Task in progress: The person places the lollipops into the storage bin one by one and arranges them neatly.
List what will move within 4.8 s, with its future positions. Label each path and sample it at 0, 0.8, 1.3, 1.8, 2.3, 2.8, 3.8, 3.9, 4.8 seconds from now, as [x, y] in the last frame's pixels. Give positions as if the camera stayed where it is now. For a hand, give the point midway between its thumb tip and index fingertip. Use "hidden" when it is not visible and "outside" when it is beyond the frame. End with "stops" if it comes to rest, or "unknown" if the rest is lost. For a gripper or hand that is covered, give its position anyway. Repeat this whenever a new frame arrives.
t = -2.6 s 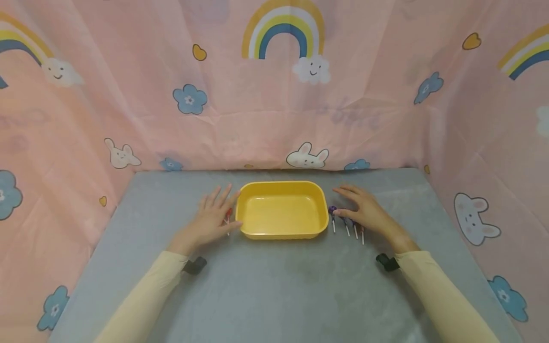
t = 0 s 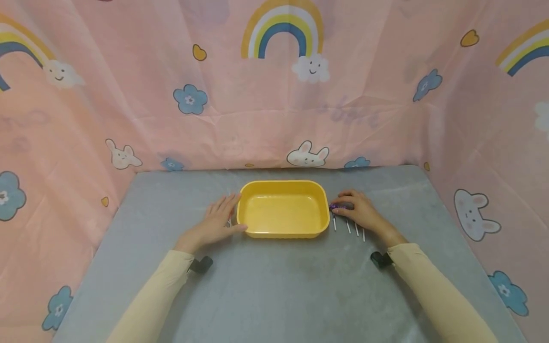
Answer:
purple lollipop: [333, 209] [334, 204] [334, 191] [325, 187] [312, 187] [301, 185] [278, 185] [276, 185] [255, 189]
right hand: [340, 207] [340, 201] [341, 188] [332, 186] [318, 185] [306, 185] [285, 184] [282, 184] [262, 188]

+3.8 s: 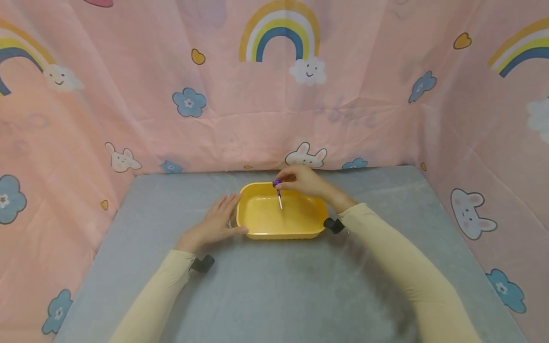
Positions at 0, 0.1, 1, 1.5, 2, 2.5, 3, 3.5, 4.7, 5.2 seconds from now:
purple lollipop: [277, 186] [275, 186] [254, 190] [250, 192] [249, 193] [249, 197] [248, 201] [250, 202] [248, 206] [248, 207]
right hand: [283, 185] [281, 185] [261, 189] [258, 190] [256, 191] [256, 195] [256, 200] [256, 200] [255, 204] [255, 204]

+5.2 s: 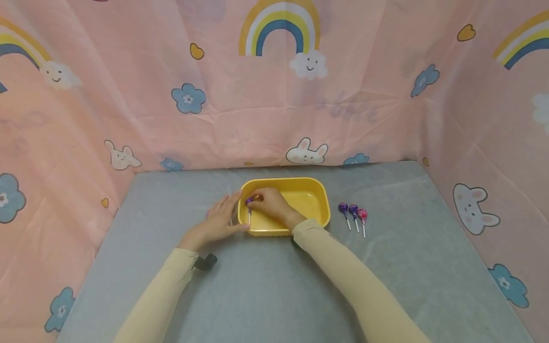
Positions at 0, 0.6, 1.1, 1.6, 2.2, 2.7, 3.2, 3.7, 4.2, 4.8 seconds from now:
right hand: [255, 201] [255, 201] [256, 197] [265, 192] [287, 185] [309, 181] [322, 182] [336, 187] [344, 194] [347, 201]

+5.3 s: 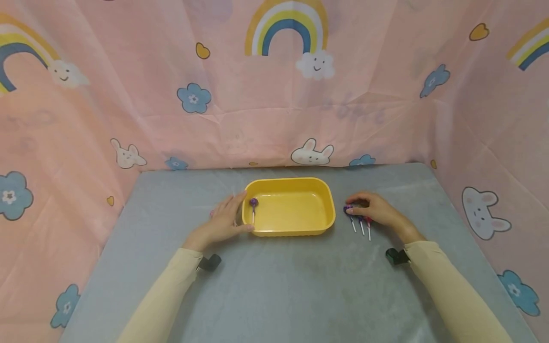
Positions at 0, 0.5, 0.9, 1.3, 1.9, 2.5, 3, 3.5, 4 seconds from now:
purple lollipop: [348, 211] [348, 210] [348, 210] [348, 210] [348, 203] [342, 195] [333, 192] [327, 192] [321, 190]
right hand: [352, 205] [353, 207] [353, 208] [353, 208] [353, 201] [348, 193] [338, 190] [332, 190] [327, 189]

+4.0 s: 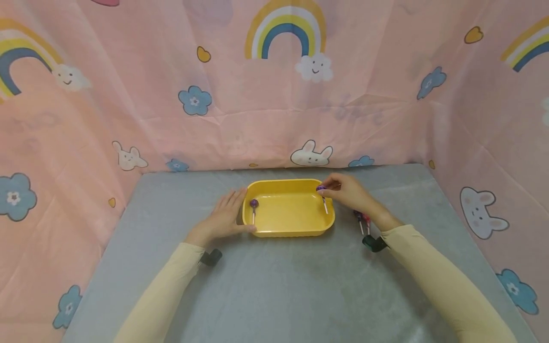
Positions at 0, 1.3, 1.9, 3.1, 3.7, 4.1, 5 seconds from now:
purple lollipop: [321, 191] [300, 193] [288, 192] [274, 190] [269, 193] [264, 197] [263, 201]
right hand: [326, 189] [306, 193] [295, 191] [281, 191] [276, 192] [272, 196] [271, 200]

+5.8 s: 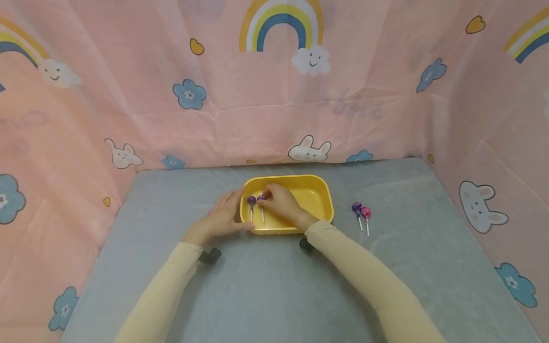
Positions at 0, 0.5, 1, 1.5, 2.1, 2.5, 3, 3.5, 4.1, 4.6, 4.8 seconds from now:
right hand: [268, 199] [268, 201] [268, 201] [269, 201] [269, 201] [268, 200] [268, 200] [268, 199] [269, 197] [275, 197] [279, 196]

